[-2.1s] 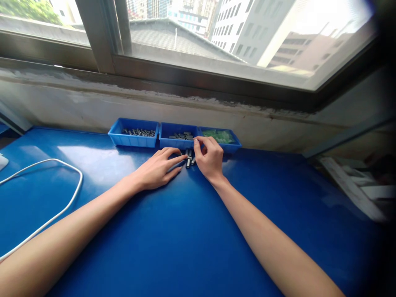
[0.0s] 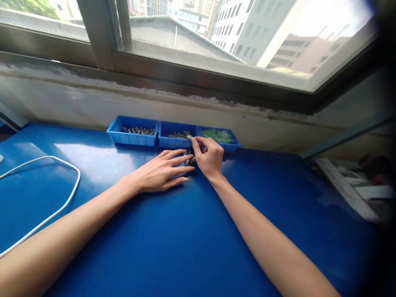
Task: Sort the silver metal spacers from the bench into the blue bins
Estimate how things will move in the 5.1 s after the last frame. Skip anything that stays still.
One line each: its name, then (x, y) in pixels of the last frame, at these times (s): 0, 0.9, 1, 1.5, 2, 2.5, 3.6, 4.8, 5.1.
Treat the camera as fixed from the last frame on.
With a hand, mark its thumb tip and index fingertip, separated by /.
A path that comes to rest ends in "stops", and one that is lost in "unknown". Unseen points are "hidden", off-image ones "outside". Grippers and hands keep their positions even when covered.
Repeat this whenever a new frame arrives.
silver metal spacer: hidden hidden hidden (177, 155) (178, 155) (175, 153) (192, 138) hidden hidden
left hand: (186, 181)/(196, 171) (186, 168)/(189, 166) (183, 164)/(185, 164) (180, 161)/(177, 155) (181, 156)/(178, 153) (179, 157)/(178, 141) (179, 164)/(181, 160) (177, 149)/(176, 150) (178, 149)/(177, 150)
right hand: (194, 139)/(193, 139) (201, 135)/(193, 142) (200, 136)/(192, 142) (198, 137)/(191, 146) (197, 138)/(190, 149) (184, 153)/(181, 148) (193, 138)/(193, 138) (194, 143)/(191, 139) (180, 154)/(178, 148)

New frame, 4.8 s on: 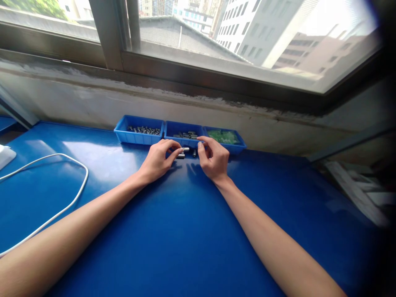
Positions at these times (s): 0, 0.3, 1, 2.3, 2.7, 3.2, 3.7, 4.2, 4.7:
silver metal spacer: (185, 149) (185, 151) (202, 136) hidden hidden hidden hidden hidden hidden
silver metal spacer: (181, 156) (181, 156) (181, 155) (182, 150) (185, 147) hidden hidden hidden hidden
left hand: (183, 149)/(182, 149) (183, 149)/(183, 150) (180, 158)/(183, 157) (185, 147)/(179, 151) (184, 145)/(181, 150) (191, 170)/(196, 158) (180, 157)/(184, 156) (175, 154)/(181, 149) (176, 151)/(181, 148)
right hand: (200, 143)/(196, 139) (185, 154)/(183, 147) (202, 137)/(201, 136) (184, 155)/(183, 148) (187, 152)/(184, 147) (208, 136)/(203, 142) (195, 148)/(196, 150) (193, 156)/(187, 152) (189, 155)/(185, 150)

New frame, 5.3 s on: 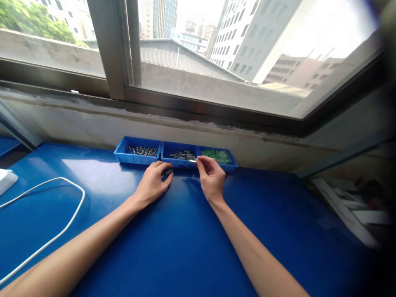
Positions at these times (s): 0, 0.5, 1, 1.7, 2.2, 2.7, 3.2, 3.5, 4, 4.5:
silver metal spacer: (168, 172) (169, 172) (170, 171) (190, 160) (191, 158) hidden hidden hidden hidden hidden
left hand: (172, 173)/(175, 167) (176, 170)/(176, 164) (172, 165)/(172, 160) (173, 166)/(176, 166) (175, 170)/(177, 170) (175, 172)/(177, 171) (169, 165)/(172, 162) (169, 166)/(170, 155) (171, 163)/(168, 168) (171, 175)/(167, 175)
right hand: (198, 160)/(197, 158) (197, 165)/(195, 159) (176, 178)/(174, 167) (192, 164)/(191, 160) (194, 159)/(194, 158) (182, 170)/(184, 156) (185, 168)/(192, 158) (187, 169)/(190, 158) (188, 169)/(188, 164) (193, 177)/(188, 171)

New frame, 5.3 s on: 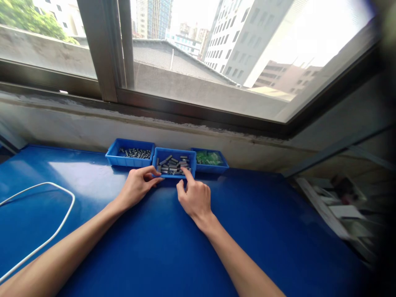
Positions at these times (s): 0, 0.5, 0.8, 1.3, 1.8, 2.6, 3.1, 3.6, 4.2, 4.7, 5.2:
blue bin of green parts: (210, 160) (210, 160) (210, 160) (210, 160) (210, 160) (210, 160) (210, 160) (210, 160) (210, 161) (213, 167) (214, 169)
left hand: (164, 178)/(160, 178) (164, 178)/(160, 177) (163, 174)/(161, 171) (139, 161)/(142, 157) (122, 165)/(119, 164) (117, 168)/(121, 171) (122, 167)/(122, 165) (148, 164)/(146, 148) (169, 163)/(169, 151) (198, 176)/(202, 174) (196, 177)/(198, 179)
right hand: (183, 181)/(183, 166) (174, 191)/(175, 167) (175, 184)/(177, 164) (177, 162)/(176, 160) (154, 165)/(148, 158) (138, 173)/(138, 170) (149, 171)/(141, 161) (185, 168)/(178, 160) (213, 167)/(211, 164) (225, 166)/(224, 166) (222, 166)/(230, 154)

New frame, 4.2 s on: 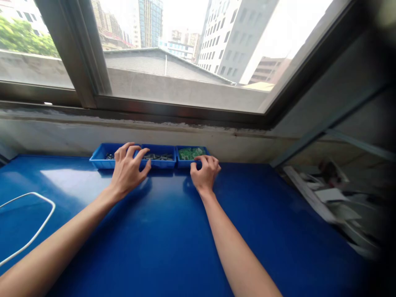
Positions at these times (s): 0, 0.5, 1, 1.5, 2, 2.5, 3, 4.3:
blue bin of green parts: (193, 156) (195, 161) (196, 164) (192, 156) stops
left hand: (150, 160)/(150, 150) (180, 171)/(184, 169) (178, 172)/(181, 174) (182, 165)/(183, 164) (158, 170)/(153, 151) (149, 175)/(150, 156) (146, 180)/(141, 184) (146, 181)/(141, 187)
right hand: (196, 162)/(194, 159) (206, 159)/(206, 159) (203, 159)/(212, 148) (198, 160)/(197, 156) (194, 160)/(198, 152) (179, 163)/(179, 155) (155, 182)/(163, 189) (156, 180)/(164, 188)

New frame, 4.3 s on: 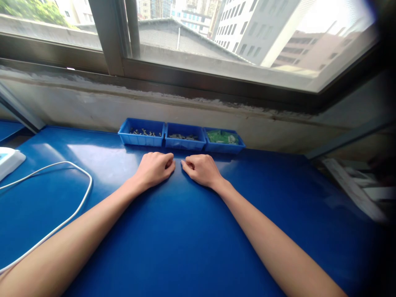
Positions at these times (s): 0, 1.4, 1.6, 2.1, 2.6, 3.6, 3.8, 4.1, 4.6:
pile of silver metal spacers: (183, 137) (184, 142) (183, 143) (184, 146) (183, 149) (179, 149) (178, 148) (181, 156) (187, 171)
left hand: (174, 162)/(169, 167) (174, 155)/(176, 152) (173, 155)/(175, 153) (173, 158)/(173, 156) (173, 160)/(169, 165) (195, 183)/(203, 174) (195, 181)/(201, 173) (194, 179)/(201, 173) (193, 179)/(201, 164)
right hand: (184, 162)/(192, 171) (197, 156)/(193, 154) (196, 156)/(195, 153) (202, 151)/(205, 129) (202, 152)/(200, 133) (200, 151)/(198, 136) (199, 152)/(198, 137) (200, 152)/(199, 138) (201, 152)/(203, 135)

